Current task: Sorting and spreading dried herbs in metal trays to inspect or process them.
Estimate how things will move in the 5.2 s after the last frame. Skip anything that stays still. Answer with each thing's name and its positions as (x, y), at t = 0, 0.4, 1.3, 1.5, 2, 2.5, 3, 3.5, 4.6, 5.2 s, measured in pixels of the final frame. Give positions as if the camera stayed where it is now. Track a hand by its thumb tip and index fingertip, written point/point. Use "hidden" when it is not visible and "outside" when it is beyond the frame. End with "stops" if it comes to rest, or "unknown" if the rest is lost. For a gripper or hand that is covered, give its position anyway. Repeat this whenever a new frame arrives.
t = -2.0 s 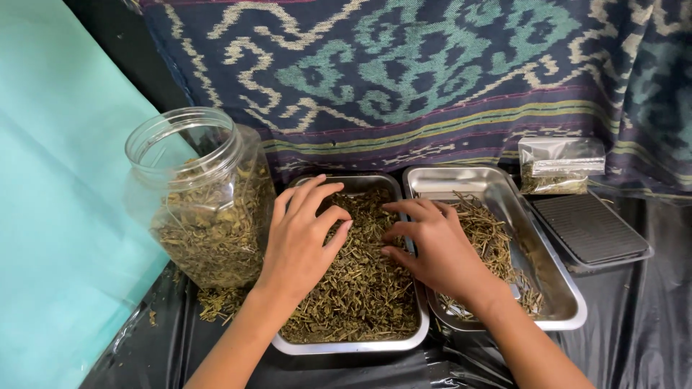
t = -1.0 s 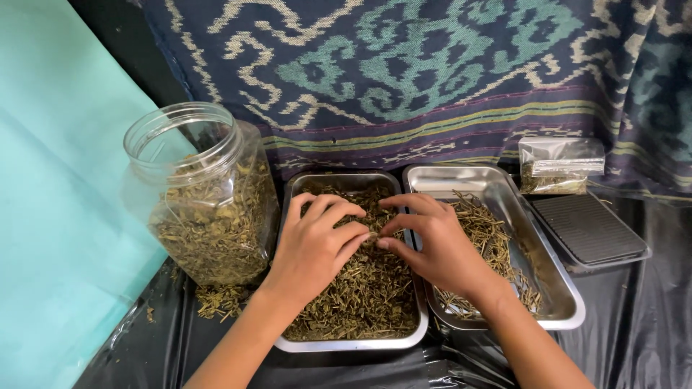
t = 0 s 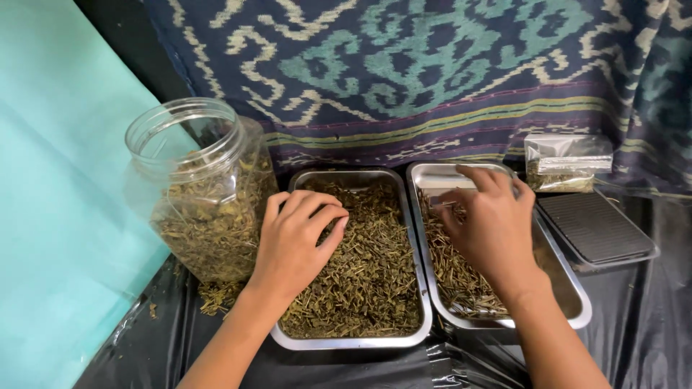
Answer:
left hand: (345, 217)/(342, 217) (350, 221)/(349, 223) (350, 221)/(350, 222) (353, 228)/(350, 229) (352, 226)/(349, 227) (358, 231)/(355, 232) (363, 236)/(364, 230) (359, 226)/(359, 225) (349, 223)/(351, 222) (347, 224)/(345, 218)
right hand: (443, 213)/(445, 205) (381, 257)/(382, 248) (417, 219)/(415, 213) (434, 218)/(432, 215) (391, 228)/(385, 217) (397, 237)/(396, 230) (391, 241)/(386, 231) (407, 217)/(403, 216) (408, 228)/(406, 229) (369, 284)/(361, 269)

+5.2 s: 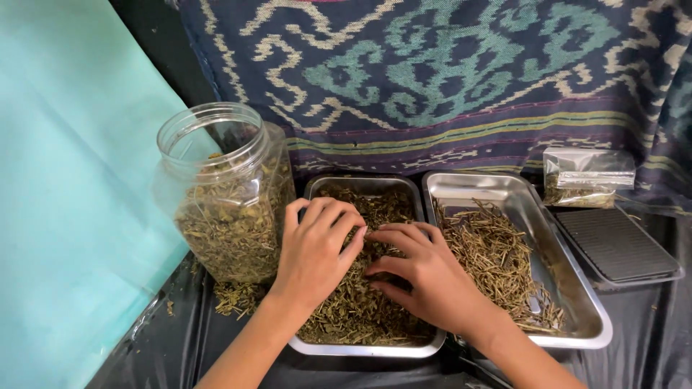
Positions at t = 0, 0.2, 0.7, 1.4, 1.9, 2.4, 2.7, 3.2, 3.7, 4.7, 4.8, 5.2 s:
small dried herb leaf: hidden hidden hidden (387, 248) (387, 234) hidden hidden hidden hidden hidden hidden hidden
left hand: (361, 230)/(358, 224) (362, 230)/(359, 226) (366, 230)/(372, 227) (378, 247)/(380, 245) (380, 236)/(379, 233) (206, 134)/(200, 141) (336, 216)/(349, 214) (351, 264)/(354, 239) (350, 265)/(349, 253) (376, 211)/(381, 196) (392, 236)/(396, 215) (374, 244)/(374, 242)
right hand: (381, 290)/(374, 276) (382, 278)/(383, 272) (401, 252)/(398, 251) (397, 254)/(392, 246) (400, 248)/(394, 239) (399, 258)/(397, 248) (401, 258)/(398, 246) (400, 259)/(397, 247) (399, 261)/(396, 248) (401, 260)/(400, 246) (403, 261)/(402, 247) (391, 289)/(395, 276)

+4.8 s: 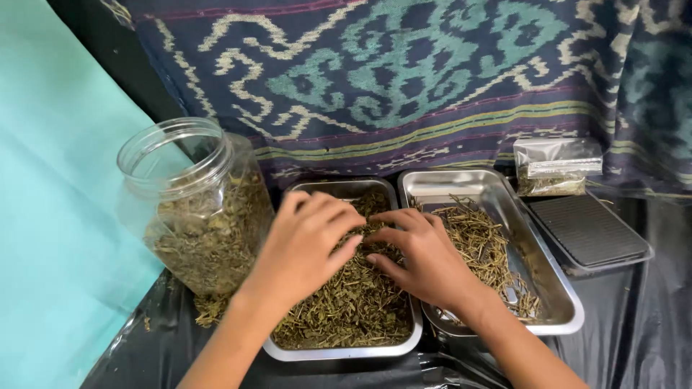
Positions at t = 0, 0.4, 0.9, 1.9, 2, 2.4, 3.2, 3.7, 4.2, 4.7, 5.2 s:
dark dried herb sprig: hidden hidden (359, 254) (356, 250) (333, 242) (176, 145) hidden hidden hidden hidden hidden
left hand: (358, 237)/(362, 217) (343, 247)/(344, 244) (353, 258)/(356, 246) (345, 246)/(346, 242) (326, 239)/(325, 231) (159, 153)/(161, 139) (340, 225)/(347, 219) (342, 234)/(348, 233) (352, 244)/(352, 243) (348, 243)/(345, 243) (356, 248)/(354, 248)
right hand: (373, 260)/(372, 247) (360, 289)/(365, 276) (364, 265)/(366, 258) (362, 256)/(355, 248) (366, 251)/(358, 243) (359, 265)/(352, 256) (359, 262)/(359, 255) (367, 279)/(364, 269) (368, 259)/(368, 255) (367, 269)/(366, 266) (369, 254)/(366, 250)

